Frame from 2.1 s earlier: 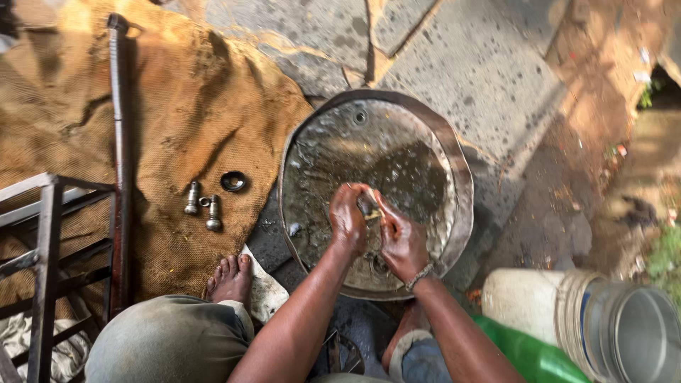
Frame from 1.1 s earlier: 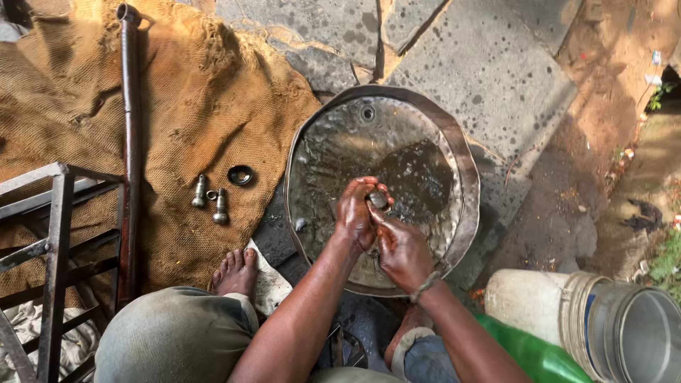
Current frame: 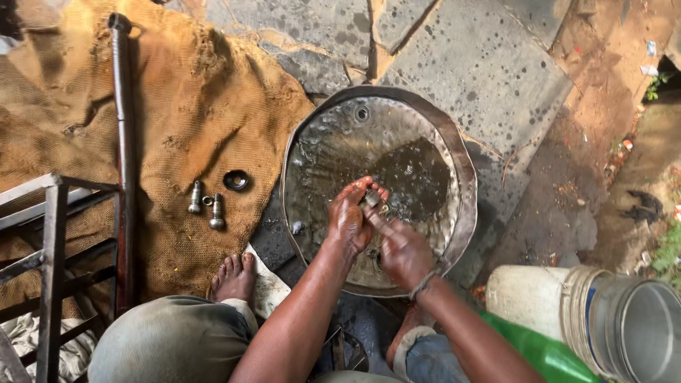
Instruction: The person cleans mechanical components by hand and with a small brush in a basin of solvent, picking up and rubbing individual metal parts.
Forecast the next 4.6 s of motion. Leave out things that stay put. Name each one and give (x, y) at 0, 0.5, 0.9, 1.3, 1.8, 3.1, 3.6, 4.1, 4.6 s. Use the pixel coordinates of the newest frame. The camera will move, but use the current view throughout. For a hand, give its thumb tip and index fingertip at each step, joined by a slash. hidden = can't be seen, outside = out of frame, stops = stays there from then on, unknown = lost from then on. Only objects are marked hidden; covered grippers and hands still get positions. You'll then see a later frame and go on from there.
cylindrical metal cap: (372, 198) (373, 196) (373, 198) (360, 199) (362, 204) (348, 197) (366, 203) (371, 220) (364, 227)
small cream-handled brush: (369, 211) (385, 188) (370, 209) (375, 198) (373, 203) (361, 196) (366, 211) (384, 211) (377, 236)
left hand: (363, 179)/(371, 176) (364, 182)/(374, 177) (364, 182)/(363, 179) (361, 185)/(360, 180) (353, 183)/(361, 179) (339, 179)/(346, 176) (349, 188)/(361, 191) (357, 201)/(368, 206) (345, 200)/(365, 212)
right hand: (390, 234)/(378, 216) (399, 221)/(391, 189) (382, 232)/(371, 213) (387, 221)/(380, 201) (382, 230)/(376, 211) (375, 222)/(369, 209) (388, 241)/(380, 223) (394, 251)/(387, 244) (415, 259)/(386, 242)

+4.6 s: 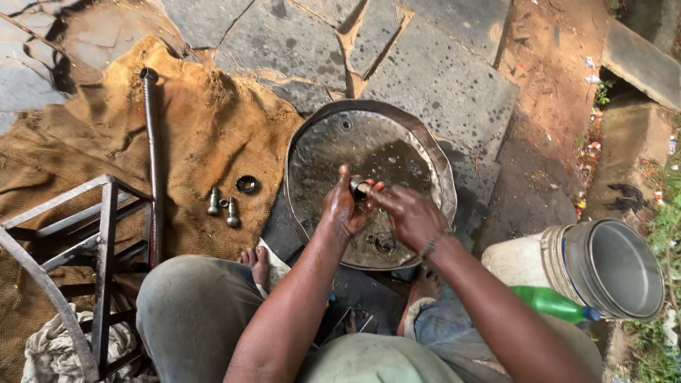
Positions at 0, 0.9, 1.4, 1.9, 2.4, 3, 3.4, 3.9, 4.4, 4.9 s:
cylindrical metal cap: (360, 189) (362, 194) (356, 191) (350, 190) (347, 189) (351, 195) (369, 187) (379, 199) (389, 201) (387, 191)
small cream-handled brush: (368, 190) (364, 213) (356, 244) (376, 238) stops
dark oily rag: hidden hidden hidden (413, 197) (418, 207) (422, 206) (389, 184) (391, 195) (400, 207) (400, 191)
left hand: (341, 168)/(359, 178) (362, 175)/(364, 180) (342, 178)/(344, 179) (345, 179)/(347, 187) (340, 178)/(345, 185) (343, 187)/(346, 190) (360, 178)/(366, 185) (376, 182)/(380, 200) (397, 204)/(393, 202) (381, 176)/(386, 194)
right hand: (401, 204)/(376, 193) (371, 225)/(361, 212) (373, 247)/(377, 236) (417, 200)/(417, 195) (418, 211)/(421, 205) (416, 207)/(422, 203) (388, 191)/(386, 182) (384, 199)/(386, 184) (392, 203)/(393, 202) (396, 193)/(396, 183)

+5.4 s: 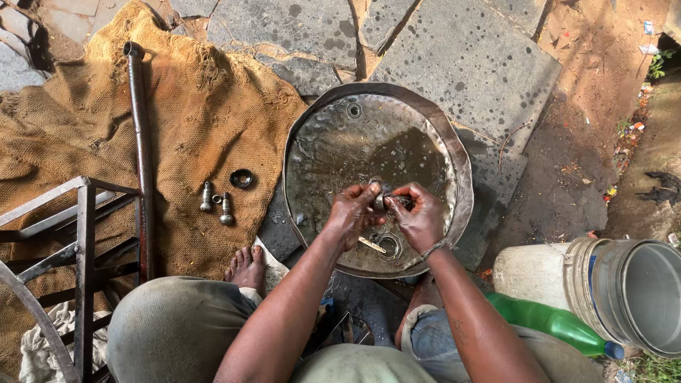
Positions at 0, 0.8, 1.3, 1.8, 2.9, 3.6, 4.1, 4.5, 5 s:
dark oily rag: (401, 202) (405, 203) (402, 200) (396, 211) (383, 216) (383, 227) (384, 217) (391, 217) (377, 232)
left hand: (376, 187)/(379, 192) (361, 187)/(376, 179) (361, 185)/(381, 187) (374, 185)/(380, 206) (375, 185)/(372, 198) (385, 209)/(385, 194) (380, 197)/(379, 208) (377, 186)/(373, 208) (379, 215)/(381, 204)
right hand: (391, 203)/(396, 200) (406, 196)/(408, 190) (391, 201)/(399, 191) (386, 210)/(389, 203) (377, 231)/(377, 215) (383, 225)/(378, 219) (385, 229)/(381, 217) (385, 219)/(385, 209) (383, 231)/(378, 222)

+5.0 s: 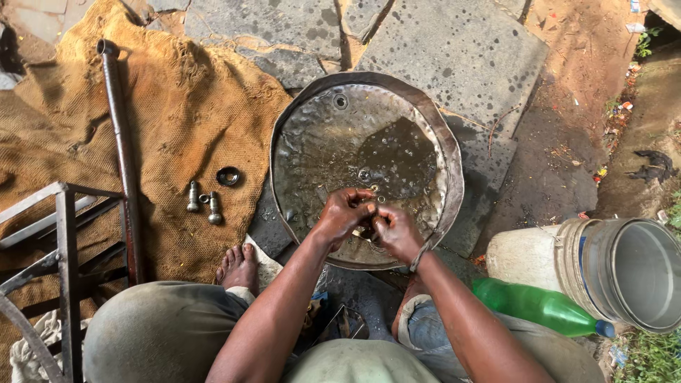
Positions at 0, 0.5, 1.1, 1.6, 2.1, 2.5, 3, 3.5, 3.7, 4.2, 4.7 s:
cylindrical metal cap: (368, 205) (371, 199) (373, 194) (369, 205) (357, 201) (358, 202) (360, 218) (379, 185) (378, 197) (370, 193) (371, 189)
dark oily rag: (370, 226) (378, 229) (378, 223) (372, 226) (388, 209) (382, 209) (367, 223) (402, 200) (395, 201) (394, 206) (378, 232)
left hand: (371, 209)/(372, 197) (372, 204)/(375, 189) (375, 205)/(378, 185) (370, 186)/(371, 197) (350, 182)/(359, 204) (356, 185)/(361, 205) (365, 189)/(372, 206) (386, 199)/(386, 176) (381, 178)/(372, 211) (378, 210)/(369, 184) (384, 203)/(370, 178)
right hand: (376, 224)/(371, 215) (373, 212)/(366, 205) (380, 203)/(369, 196) (367, 213)/(360, 205) (387, 206)/(380, 193) (370, 215)/(376, 209) (372, 230)/(370, 206) (405, 196)/(402, 178) (391, 208)/(393, 188) (391, 201)/(392, 188) (374, 239)/(378, 222)

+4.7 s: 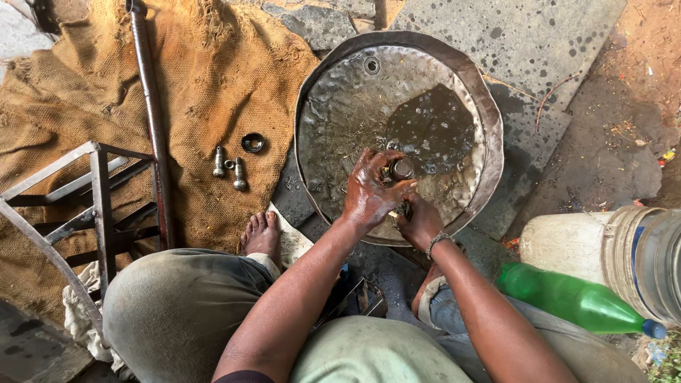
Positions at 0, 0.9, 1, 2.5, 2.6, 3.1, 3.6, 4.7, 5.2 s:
cylindrical metal cap: (401, 169) (407, 178) (404, 177) (216, 195) (220, 194) (227, 200) stops
small cream-handled brush: (392, 214) (392, 214) (392, 214) (392, 214) (392, 214) (392, 214) (392, 214) (456, 154) (434, 174)
dark oily rag: (405, 211) (436, 169) (436, 167) (408, 206) (405, 206) (398, 206) hidden (448, 213) hidden
left hand: (414, 183)/(401, 154) (422, 194)/(406, 166) (420, 194)/(404, 167) (228, 192)/(220, 197) (230, 196)/(221, 202) (329, 152)/(332, 151) (369, 202)/(382, 194) (386, 215)/(389, 213) (381, 196)/(379, 200)
right hand: (401, 218)/(406, 200) (417, 175)/(428, 156) (418, 177)/(429, 159) (410, 210)/(413, 203) (406, 211)/(407, 209) (407, 209)/(402, 198) (424, 197)/(422, 187) (464, 174)/(457, 167) (436, 200)/(428, 193)

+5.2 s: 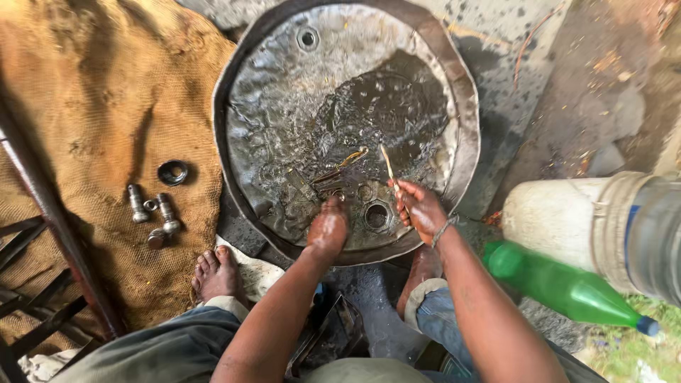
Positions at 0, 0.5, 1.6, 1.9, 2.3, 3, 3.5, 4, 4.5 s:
small cream-handled brush: (389, 170) (340, 280) (304, 364) (352, 285) (328, 305) (340, 272) (343, 270) (328, 309) (328, 278)
small dark metal fitting: (333, 196) (322, 197) (319, 239) (342, 229) (328, 239) (336, 234) (336, 229) (335, 228) (327, 233)
left hand: (338, 197)/(337, 199) (312, 169)/(326, 185) (252, 210)/(347, 187) (250, 209)/(350, 186) (262, 200)/(356, 182) (331, 197)/(352, 185) (321, 194)/(348, 180) (293, 197)/(353, 186) (270, 201)/(349, 180)
right hand: (398, 194)/(389, 185) (373, 271)/(351, 232) (363, 290)/(328, 264) (377, 273)/(356, 242) (369, 270)/(342, 242) (376, 253)/(362, 229) (376, 267)/(357, 240) (363, 268)/(344, 240) (380, 263)/(352, 234)

